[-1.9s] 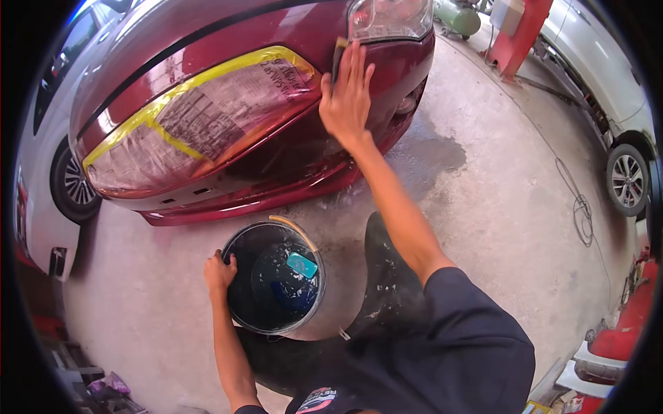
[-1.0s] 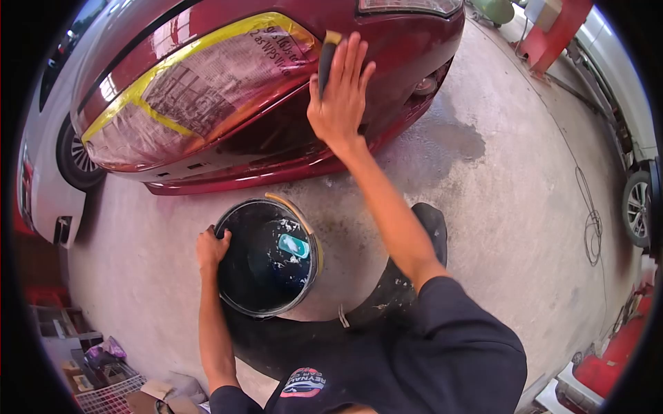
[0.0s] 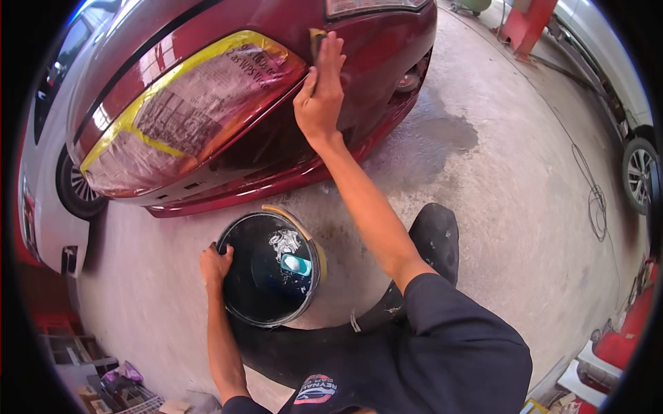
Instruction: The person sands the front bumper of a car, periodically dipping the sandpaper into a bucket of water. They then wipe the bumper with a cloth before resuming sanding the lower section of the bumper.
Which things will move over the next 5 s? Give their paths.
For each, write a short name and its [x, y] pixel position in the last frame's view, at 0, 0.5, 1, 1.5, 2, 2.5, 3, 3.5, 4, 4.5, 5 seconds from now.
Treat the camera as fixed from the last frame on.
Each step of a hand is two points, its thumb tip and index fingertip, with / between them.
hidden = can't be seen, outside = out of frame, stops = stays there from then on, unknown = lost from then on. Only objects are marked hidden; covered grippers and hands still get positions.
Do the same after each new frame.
dark grey sandpaper pad: [318, 50] [338, 33] [333, 31] [297, 59] [258, 44] [243, 27] [281, 41] outside outside [262, 4] [228, 22]
right hand: [314, 66]/[331, 36] [309, 44]/[355, 30] [312, 42]/[353, 23] [269, 80]/[312, 48] [246, 67]/[275, 22] [243, 41]/outside [268, 63]/[298, 21] [275, 8]/outside outside [256, 16]/outside [232, 23]/outside

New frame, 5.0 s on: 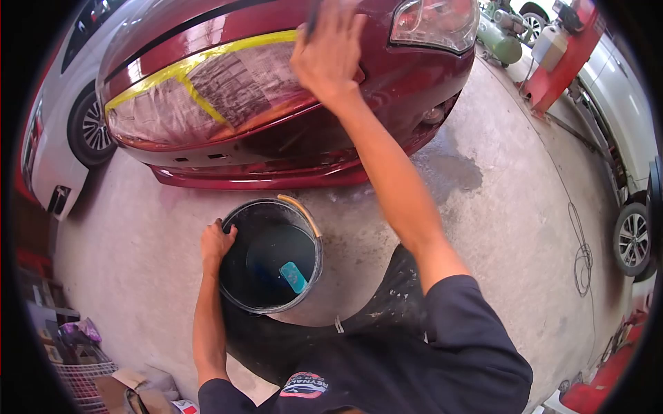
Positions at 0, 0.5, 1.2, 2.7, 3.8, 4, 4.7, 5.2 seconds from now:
dark grey sandpaper pad: [314, 17] [336, 13] [300, 11] [360, 32] [372, 12] [369, 16] [369, 9] [374, 8]
right hand: [318, 19]/outside [333, 24]/outside [297, 24]/outside [343, 49]/[377, 24] [356, 14]/[392, 5] [347, 20]/[386, 7] [350, 13]/outside [363, 11]/outside

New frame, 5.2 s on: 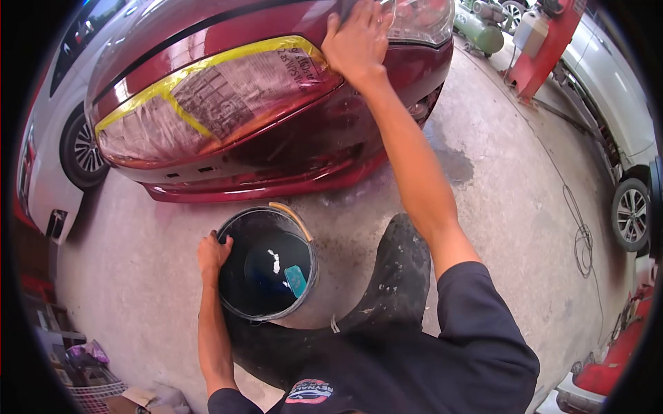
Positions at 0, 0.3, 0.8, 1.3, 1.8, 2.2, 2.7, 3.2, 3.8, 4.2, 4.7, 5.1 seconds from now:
dark grey sandpaper pad: [346, 10] [337, 38] [343, 19] [341, 36] [323, 18] [316, 29] [302, 19] [283, 38] [337, 74] [366, 56] [369, 59] [380, 55]
right hand: [336, 15]/outside [321, 48]/[353, 23] [328, 34]/[359, 10] [324, 52]/[357, 27] [313, 31]/[344, 2] [297, 49]/[329, 19] [290, 29]/[322, 2] [268, 53]/[304, 21] [317, 86]/[353, 61] [342, 68]/[381, 53] [348, 68]/[383, 59] [360, 63]/[397, 54]

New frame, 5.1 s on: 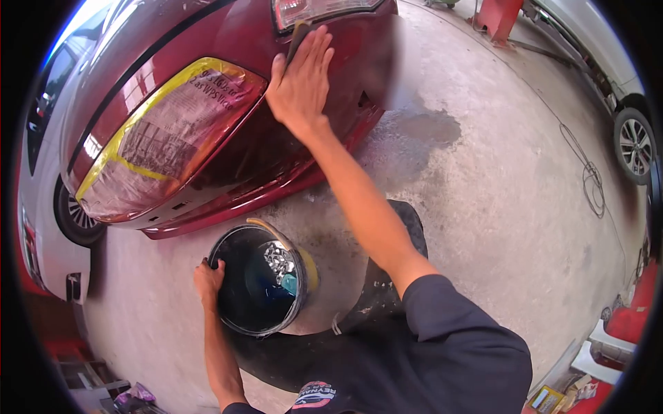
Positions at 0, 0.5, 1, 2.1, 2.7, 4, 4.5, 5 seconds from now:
dark grey sandpaper pad: [297, 41] [285, 65] [273, 74] [230, 76] [222, 72] [175, 85] [255, 81] [241, 28]
right hand: [277, 59]/[317, 33] [263, 84]/[304, 56] [257, 92]/[293, 57] [240, 93]/[233, 56] [234, 88]/[215, 54] [186, 96]/[163, 62] [245, 98]/[256, 55] [229, 55]/[255, 14]

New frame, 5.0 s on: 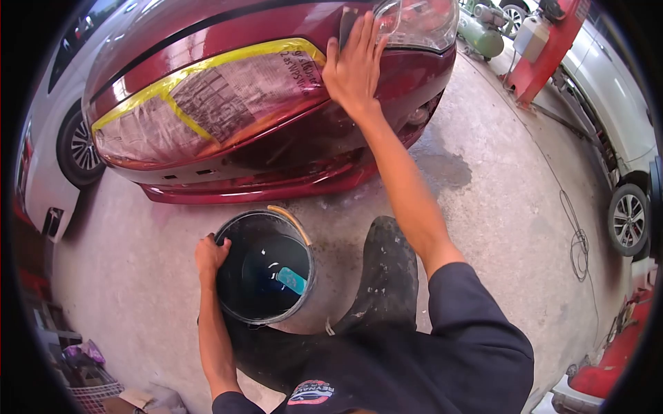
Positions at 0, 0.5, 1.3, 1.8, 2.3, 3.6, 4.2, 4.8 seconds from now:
dark grey sandpaper pad: [348, 29] [347, 40] [329, 47] [332, 29] [319, 50] [331, 37] [344, 81] [390, 60]
right hand: [328, 47]/[363, 22] [326, 58]/[361, 32] [310, 67]/[342, 33] [322, 43]/[336, 11] [309, 66]/[335, 30] [315, 54]/[345, 23] [329, 90]/[362, 63] [375, 56]/[409, 53]

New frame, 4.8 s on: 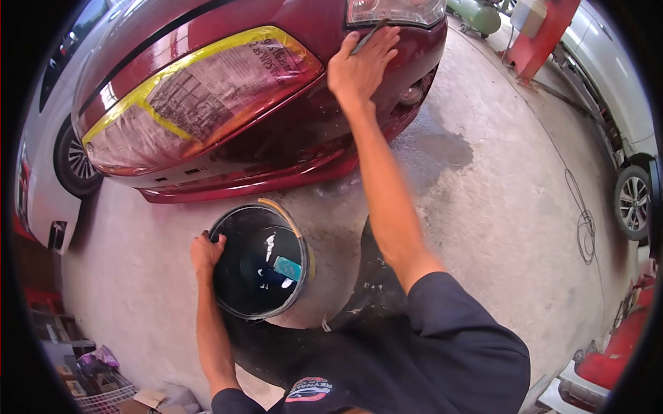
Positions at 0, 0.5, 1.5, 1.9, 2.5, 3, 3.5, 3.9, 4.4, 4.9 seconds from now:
dark grey sandpaper pad: [370, 37] [330, 56] [337, 98] [245, 247] [229, 246] [227, 251] [215, 236] [191, 243] [218, 241] [229, 232]
blue cloth: [275, 278] [275, 278] [275, 278] [275, 278] [275, 278] [270, 275] [235, 246] [191, 179] [188, 49] [320, 36]
left hand: [221, 235]/[207, 236] [221, 236]/[207, 237] [221, 237]/[208, 234] [244, 254]/[257, 242] [229, 252]/[227, 243] [224, 249]/[230, 249] [215, 237]/[228, 232] [187, 244]/[201, 238] [218, 238]/[221, 240] [229, 236]/[230, 240]
right hand: [352, 34]/[390, 29] [310, 71]/[350, 44] [324, 103]/[345, 73] [239, 254]/[235, 255] [253, 260]/[256, 249] [249, 269]/[254, 260] [223, 243]/[235, 223] [167, 178]/[171, 161] [188, 48]/[168, 42] [300, 41]/[310, 17]

